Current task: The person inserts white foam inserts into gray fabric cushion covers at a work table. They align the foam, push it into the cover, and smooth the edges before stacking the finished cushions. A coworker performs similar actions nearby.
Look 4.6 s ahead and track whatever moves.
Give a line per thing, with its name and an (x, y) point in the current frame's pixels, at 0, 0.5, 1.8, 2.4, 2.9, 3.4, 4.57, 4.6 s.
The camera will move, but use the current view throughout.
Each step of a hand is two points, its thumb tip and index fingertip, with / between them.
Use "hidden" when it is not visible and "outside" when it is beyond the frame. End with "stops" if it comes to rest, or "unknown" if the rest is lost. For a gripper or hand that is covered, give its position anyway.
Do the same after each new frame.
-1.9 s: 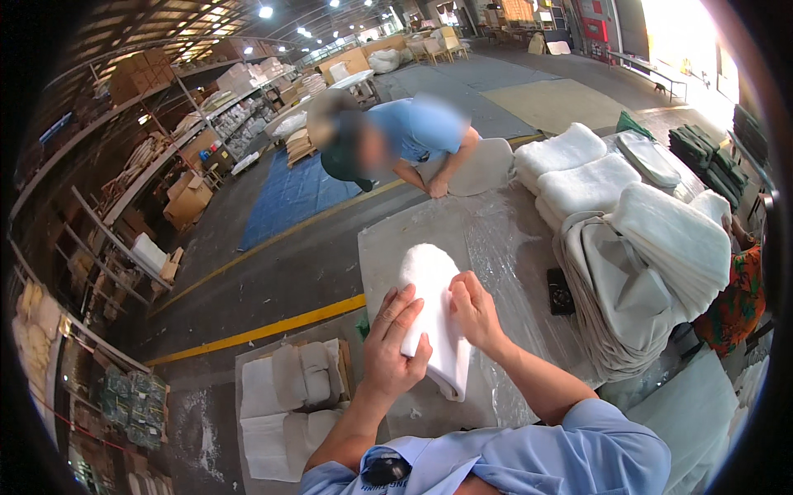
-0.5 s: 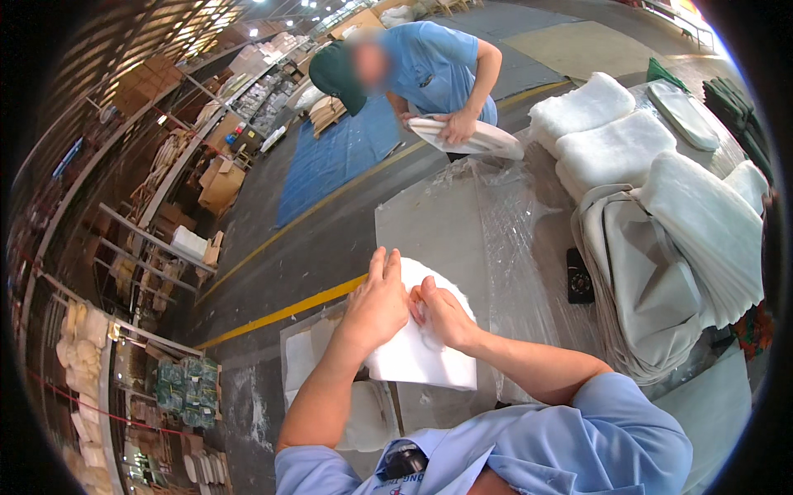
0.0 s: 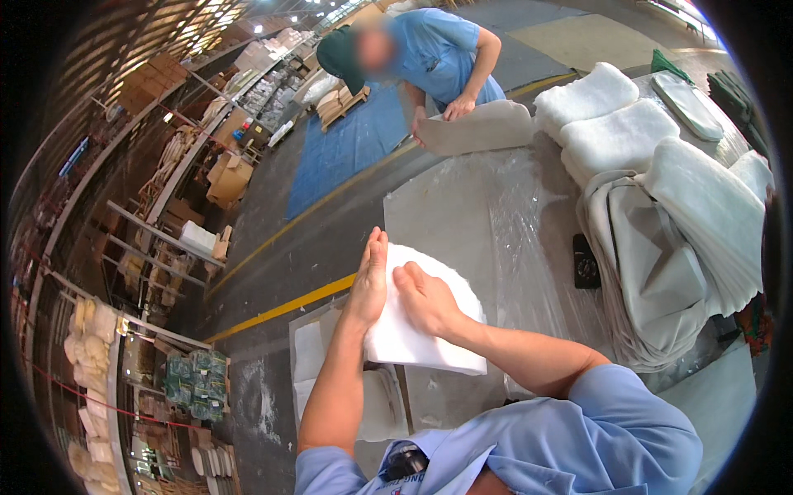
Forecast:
white foam cushion insert: (425, 316) (413, 315) (405, 326) (406, 323) (402, 327) (397, 330) (409, 312) (409, 314)
left hand: (370, 241)/(377, 229) (367, 261)/(381, 246) (359, 278)/(371, 261) (365, 270)/(379, 257) (361, 281)/(370, 267) (352, 281)/(364, 270) (377, 350)/(360, 308) (377, 351)/(360, 309)
right hand: (397, 268)/(408, 294) (386, 289)/(403, 298) (384, 297)/(381, 291) (377, 309)/(385, 306) (390, 321)/(399, 319) (372, 341)/(373, 321) (385, 345)/(395, 337) (389, 346)/(399, 340)

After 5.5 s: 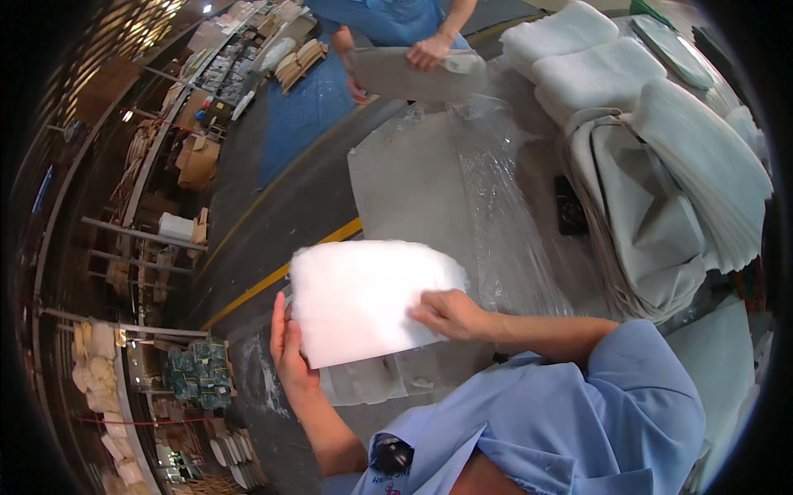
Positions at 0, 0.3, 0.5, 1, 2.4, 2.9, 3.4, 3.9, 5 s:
white foam cushion insert: (372, 301) (374, 293) (374, 299) (377, 303) (377, 315) (377, 312) (372, 316) (376, 314) (382, 319)
left hand: (291, 321)/(285, 296) (304, 304)/(294, 276) (302, 312)/(292, 286) (302, 318)/(297, 296) (300, 341)/(291, 316) (300, 341)/(290, 316) (300, 346)/(289, 321) (303, 339)/(292, 313) (317, 362)/(295, 336)
right hand: (414, 315)/(429, 314) (379, 284)/(390, 277) (430, 278)/(436, 282) (430, 294)/(437, 293) (454, 296)/(452, 298) (447, 353)/(451, 351) (447, 316)/(451, 317) (408, 286)/(415, 285) (468, 280)/(468, 277)

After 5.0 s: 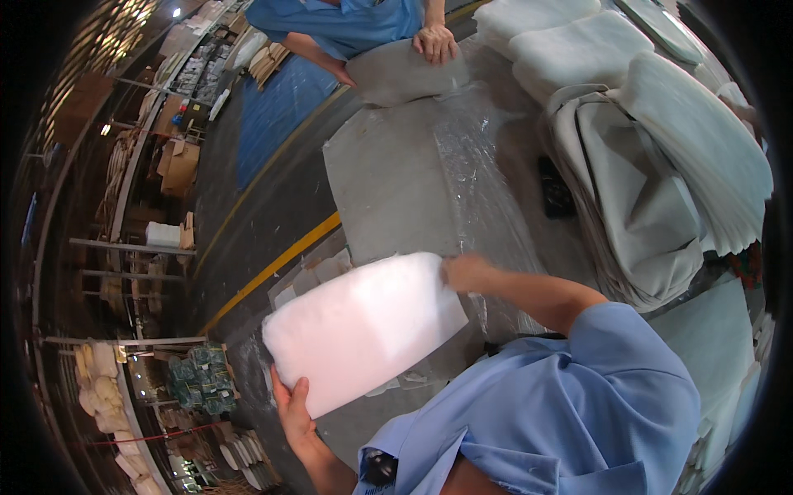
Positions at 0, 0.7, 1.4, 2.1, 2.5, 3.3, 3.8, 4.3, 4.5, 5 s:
white foam cushion insert: (363, 329) (490, 247) (469, 285) (459, 300) (457, 294) (456, 299) (461, 293) (462, 294) (458, 297) (457, 299)
left hand: (304, 381)/(280, 357) (382, 325)/(379, 290) (381, 318)/(395, 313) (384, 358)/(389, 356) (388, 337)/(391, 343) (518, 320)/(508, 285) (404, 321)/(381, 311) (413, 328)/(385, 316) (397, 330)/(376, 318) (374, 358)/(368, 348)
right hand: (448, 278)/(448, 274) (557, 191)/(524, 212) (562, 256)/(548, 245) (547, 237)/(554, 234) (534, 260)/(536, 263) (506, 269)/(476, 280) (534, 236)/(527, 242) (537, 233)/(523, 258) (547, 235)/(532, 256) (554, 233)/(544, 255)

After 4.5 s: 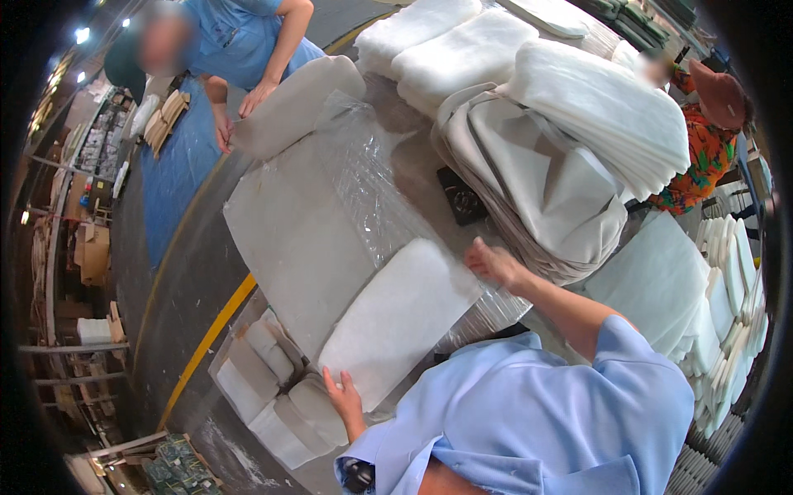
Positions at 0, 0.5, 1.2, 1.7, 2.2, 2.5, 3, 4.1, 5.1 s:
small wad of white fiber scraps: hidden (344, 416) (359, 422) (366, 415) (362, 422) (371, 410) (386, 406) (281, 348) hidden
left hand: (345, 367)/(320, 361) (331, 401)/(321, 392) (352, 407)/(346, 389) (362, 400)/(359, 387) (354, 408)/(341, 389) (362, 397)/(355, 379) (378, 395)/(367, 377) (282, 352)/(278, 342) (303, 302)/(310, 291)
right hand: (473, 237)/(461, 260) (479, 233)/(472, 256) (475, 234)/(473, 253) (453, 249)/(460, 268) (464, 218)/(462, 231) (445, 233)/(447, 248) (468, 233)/(465, 245) (301, 286)/(306, 261) (299, 294)/(302, 268)

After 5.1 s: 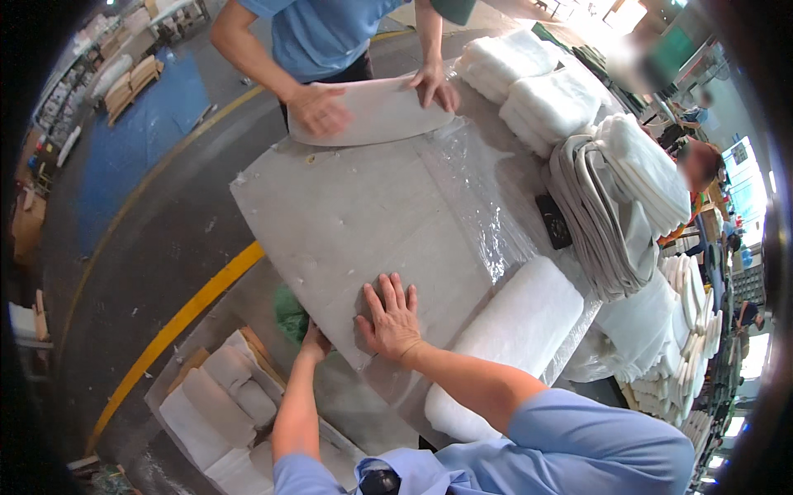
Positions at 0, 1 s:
left hand: (331, 328)/(337, 314) (500, 384)/(497, 363)
right hand: (360, 319)/(368, 283) (554, 292)/(546, 293)

